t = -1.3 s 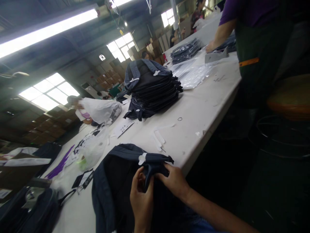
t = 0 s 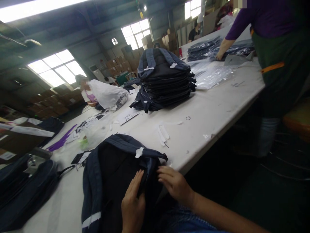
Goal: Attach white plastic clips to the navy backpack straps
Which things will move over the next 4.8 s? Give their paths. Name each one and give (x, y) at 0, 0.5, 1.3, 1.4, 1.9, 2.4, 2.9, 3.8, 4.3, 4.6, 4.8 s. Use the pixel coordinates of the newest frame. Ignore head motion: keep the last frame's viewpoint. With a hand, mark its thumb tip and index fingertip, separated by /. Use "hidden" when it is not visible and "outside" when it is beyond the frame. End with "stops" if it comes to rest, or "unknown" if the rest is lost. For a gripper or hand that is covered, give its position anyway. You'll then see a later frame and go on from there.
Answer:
navy backpack with white clips: (119, 181) (119, 181) (118, 184) (119, 186) (120, 183) (113, 193) (114, 193) (117, 189) (112, 190) (112, 187) (109, 191)
left hand: (140, 186)/(142, 170) (142, 189)/(145, 172) (148, 193)/(155, 176) (148, 193)/(155, 176) outside/(139, 224) outside outside (99, 229)/(97, 227) outside/(87, 227) (96, 226)/(84, 224) (92, 227)/(83, 224)
right hand: (161, 181)/(154, 174) (154, 166)/(154, 156) (156, 162)/(160, 153) (152, 162)/(157, 154) (145, 199)/(134, 188) (120, 210)/(114, 204) (121, 203)/(122, 196) (124, 197)/(122, 189) (109, 216)/(99, 208) (107, 206)/(110, 195) (110, 214)/(101, 205)

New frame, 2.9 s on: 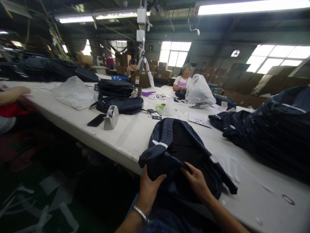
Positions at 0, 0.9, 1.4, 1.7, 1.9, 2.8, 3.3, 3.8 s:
left hand: (164, 172)/(152, 159) (166, 162)/(159, 158) (160, 159)/(155, 152) (165, 159)/(155, 148) (165, 157)/(156, 148) (162, 159)/(154, 150) (153, 158)/(155, 160) (157, 165)/(153, 158)
right hand: (181, 167)/(178, 164) (184, 167)/(180, 160) (170, 163)/(167, 152) (173, 157)/(172, 153) (171, 163)/(169, 153) (172, 158)/(171, 151) (167, 160)/(166, 154) (166, 159)/(164, 155)

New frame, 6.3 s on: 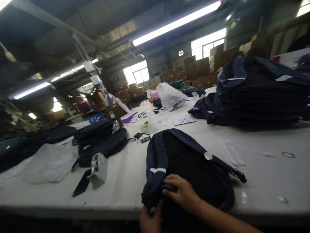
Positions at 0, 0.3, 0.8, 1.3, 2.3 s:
navy backpack with white clips: (186, 172) (185, 173) (181, 175) (181, 177) (181, 175)
left hand: (160, 200)/(157, 197) (152, 202)/(154, 200) (147, 204)/(150, 198) (153, 203)/(153, 199) (152, 222)/(163, 205)
right hand: (165, 190)/(161, 185) (162, 186)/(160, 183) (161, 196)/(155, 187) (161, 200)/(153, 195) (181, 224)/(168, 213)

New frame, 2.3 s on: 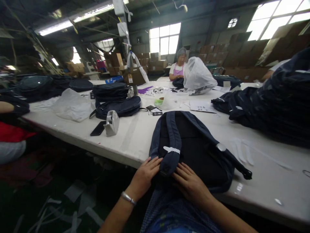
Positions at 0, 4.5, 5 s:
navy backpack with hang tags: (119, 107) (120, 100) (112, 60)
left hand: (153, 172)/(166, 165) (141, 106)/(136, 102) (112, 47)/(118, 50)

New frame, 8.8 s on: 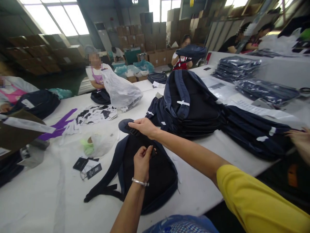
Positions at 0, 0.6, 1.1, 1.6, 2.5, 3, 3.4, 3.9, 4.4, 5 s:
navy backpack with hang tags: (147, 172) (150, 170) (150, 168) (153, 162) (145, 170) (140, 176) (138, 175) (141, 176) stops
white plastic clip: hidden hidden hidden hidden hidden hidden hidden hidden (179, 159) (169, 180)
left hand: (152, 147)/(150, 153) (166, 154)/(164, 162) (165, 153)/(159, 154) unknown
right hand: (128, 123)/(132, 130) (135, 126)/(141, 131) (138, 125)/(138, 132) (149, 126)/(148, 133) (174, 168)/(175, 169) (169, 185)/(173, 189) (169, 183)/(172, 189) (177, 174)/(178, 176) (185, 162)/(184, 163) (170, 183)/(170, 183)

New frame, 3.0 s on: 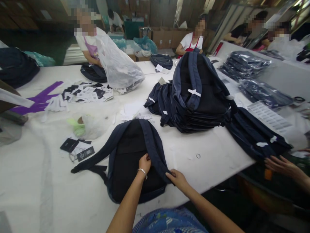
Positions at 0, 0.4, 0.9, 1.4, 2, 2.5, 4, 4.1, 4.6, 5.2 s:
white plastic clip: hidden hidden hidden (177, 149) (167, 168) (148, 172) (150, 170) (150, 171) (151, 171) (153, 171)
left hand: (155, 160)/(153, 155) (156, 168)/(159, 174) (159, 163)/(157, 162) (158, 166)/(155, 166) (159, 167)/(153, 166) (157, 169)/(154, 171) (151, 173)/(149, 170) (152, 172)/(149, 169) (152, 172)/(150, 171) (153, 174)/(152, 172)
right hand: (166, 173)/(168, 176) (168, 171)/(169, 177) (175, 163)/(174, 165) (182, 152)/(181, 154) (167, 171)/(167, 171) (159, 168)/(159, 169) (154, 167)/(154, 168) stops

